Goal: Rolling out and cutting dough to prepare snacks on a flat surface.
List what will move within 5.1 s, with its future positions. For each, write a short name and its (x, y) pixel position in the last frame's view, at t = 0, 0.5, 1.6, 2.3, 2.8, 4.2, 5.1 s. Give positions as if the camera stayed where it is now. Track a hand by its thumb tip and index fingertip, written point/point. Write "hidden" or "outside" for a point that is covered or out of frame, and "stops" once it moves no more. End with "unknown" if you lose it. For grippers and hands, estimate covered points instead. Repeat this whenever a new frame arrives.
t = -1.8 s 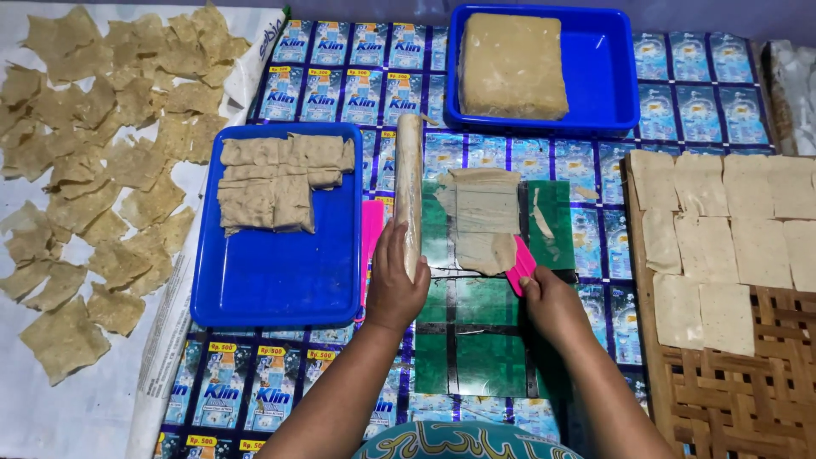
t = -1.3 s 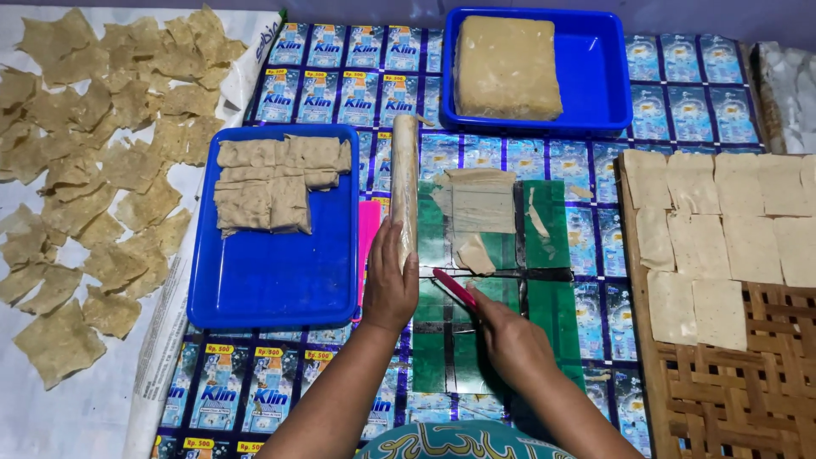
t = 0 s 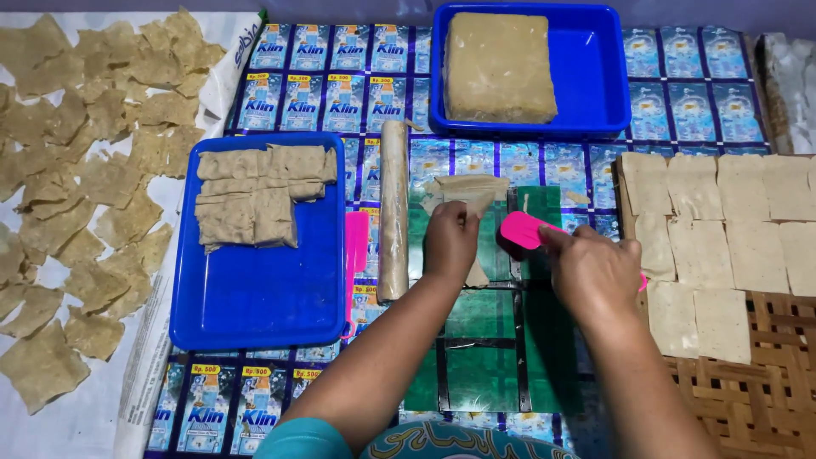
pink plastic spatula: (548, 242) (545, 262) (561, 268) (561, 268) (561, 268) (590, 206) (523, 168)
thin rectangular dough sheet: (469, 204) (469, 201) (815, 291) (784, 324) (790, 329) (770, 327) (770, 327)
flattened dough piece: (469, 184) (469, 184) (469, 184) (469, 184) (469, 184) (469, 184) (493, 186)
left hand: (474, 218)/(469, 213) (461, 190)/(459, 189) (618, 375)/(625, 351) (607, 380)/(612, 349) (608, 383)/(612, 352) (461, 314)/(454, 284) (474, 191)/(475, 175)
right hand: (558, 257)/(546, 251) (532, 232)/(508, 225) outside outside outside (577, 239)/(591, 237) (511, 204)/(521, 194)

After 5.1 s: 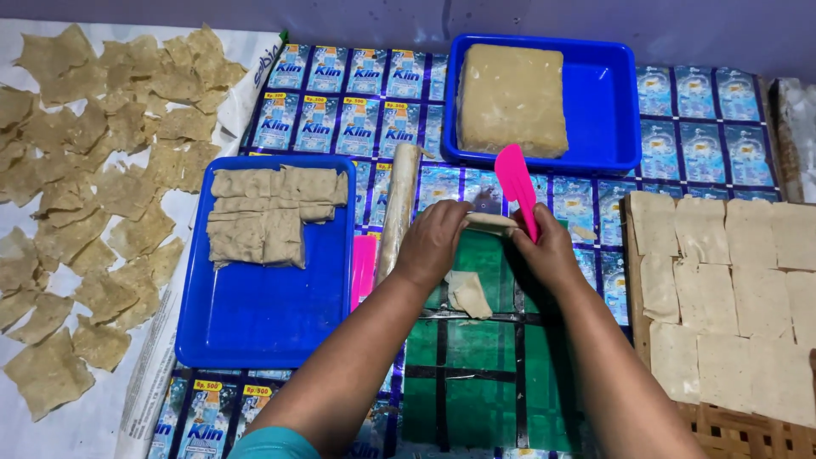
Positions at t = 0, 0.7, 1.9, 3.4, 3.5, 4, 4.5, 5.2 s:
wooden rolling pin: (396, 223) (398, 225) (463, 228) (459, 233) (458, 233) (457, 236) (459, 246) (456, 243)
pink plastic spatula: (523, 198) (588, 223) (584, 233) stops
flattened dough piece: (487, 223) (472, 238) stops
left hand: (469, 221)/(471, 205) (428, 234)/(422, 196) (447, 199)/(435, 202) (433, 205)/(428, 179) (433, 211)/(426, 184) (434, 211)/(427, 181) (436, 228)/(427, 200) (437, 239)/(429, 208)
right hand: (509, 234)/(519, 224) (570, 259)/(590, 248) (517, 214)/(521, 224) (516, 220)/(518, 187) (515, 225)/(517, 191) (515, 223)/(518, 191) (514, 236)/(519, 201) (506, 243)/(520, 211)

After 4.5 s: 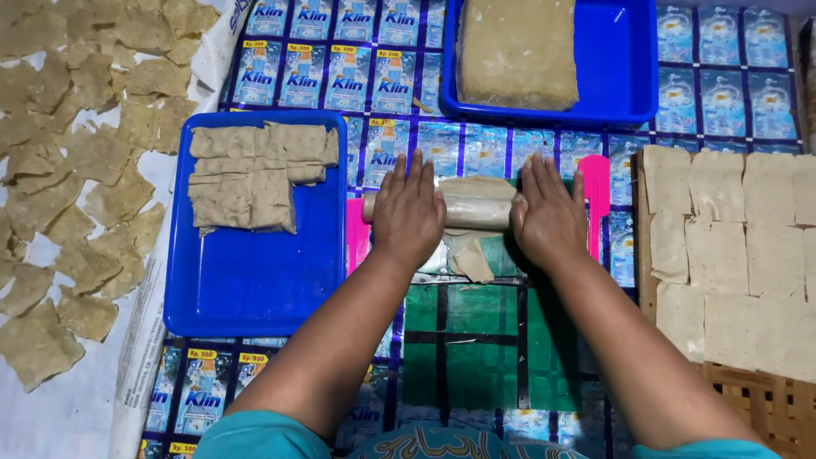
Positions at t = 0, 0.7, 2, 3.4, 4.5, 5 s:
wooden rolling pin: (462, 212) (459, 208) (458, 187) (423, 190) (406, 203) (406, 202)
pink plastic spatula: (595, 200) (595, 200) (595, 200) (600, 209) (536, 271) (534, 244)
left hand: (439, 193)/(428, 164) (439, 205)/(431, 173) (429, 138)/(415, 94) (412, 254)/(405, 214) (427, 278)/(431, 246) (429, 277)/(431, 244)
right hand: (520, 200)/(526, 163) (512, 208)/(526, 173) (502, 128)/(520, 88) (593, 244)/(610, 229) (532, 305)/(540, 276) (532, 275)/(539, 250)

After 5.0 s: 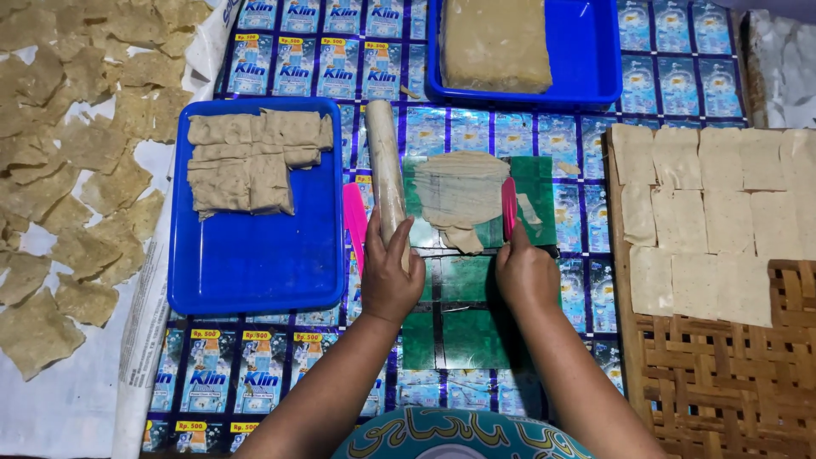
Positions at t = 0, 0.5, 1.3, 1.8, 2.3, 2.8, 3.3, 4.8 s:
pink plastic spatula: (510, 217) (511, 181) (462, 261) (447, 251) (445, 212) (466, 173) (543, 162) (535, 186)
right hand: (508, 248)/(514, 225) (510, 209)/(516, 190) (468, 298)/(470, 273) (445, 289)/(458, 257) (442, 246)/(456, 217) (471, 200)/(476, 181) (545, 164)/(546, 163) (543, 192)/(540, 186)

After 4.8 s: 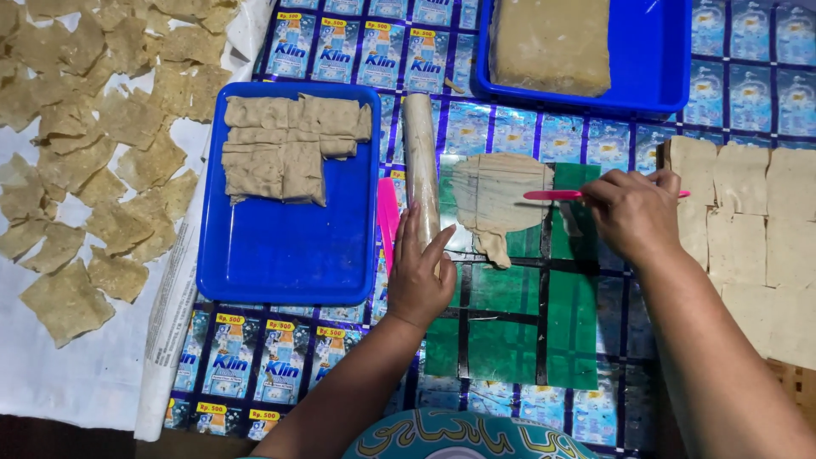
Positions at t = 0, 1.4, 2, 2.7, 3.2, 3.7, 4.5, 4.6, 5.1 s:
pink plastic spatula: (583, 195) (520, 215) (561, 256) (506, 255) (550, 215) (528, 210) (537, 262) (573, 248) (586, 234)
small dough scrap: (492, 247) (492, 247) (492, 247) (486, 247) (463, 263) stops
right hand: (591, 202)/(588, 195) (528, 224)/(527, 220) (554, 271)/(554, 279) (514, 285)/(512, 277) (558, 230)/(560, 224) (537, 221)/(535, 215) (555, 281)/(549, 267) (585, 273)/(582, 248) (580, 237)/(571, 222)

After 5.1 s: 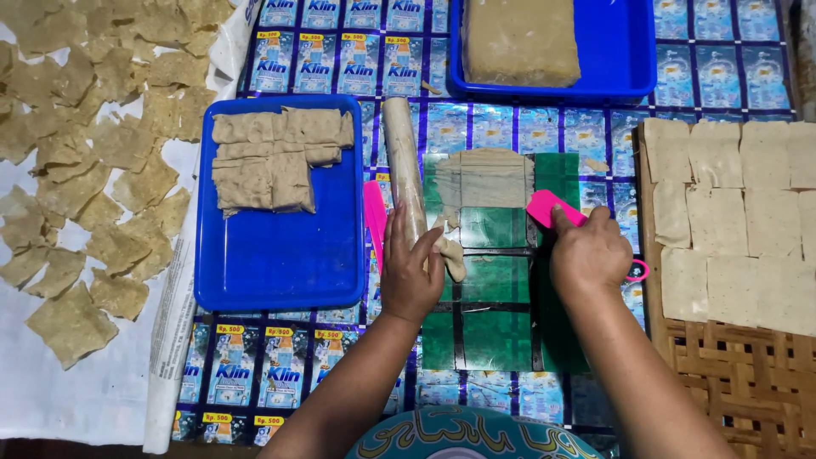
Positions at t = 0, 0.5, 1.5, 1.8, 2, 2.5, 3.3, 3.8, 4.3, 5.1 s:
pink plastic spatula: (571, 222) (555, 173) (546, 169) (528, 176) (543, 212) (531, 162) (542, 242) (531, 220) (530, 256) (567, 221)
left hand: (432, 247)/(442, 228) (433, 246)/(442, 227) (433, 248)/(445, 228) (436, 248)/(447, 229) (436, 249)/(448, 231) (435, 249)/(446, 230) (437, 249)/(445, 230) (437, 251)/(445, 231) (439, 249)/(444, 223) (505, 236)/(493, 192)
right hand: (566, 225)/(556, 212) (564, 200)/(558, 169) (539, 188)/(545, 175) (528, 193)/(538, 191) (541, 228)/(546, 221) (530, 179)/(536, 178) (545, 265)/(543, 251) (533, 236)/(534, 231) (539, 274)/(537, 250) (553, 219)/(557, 221)

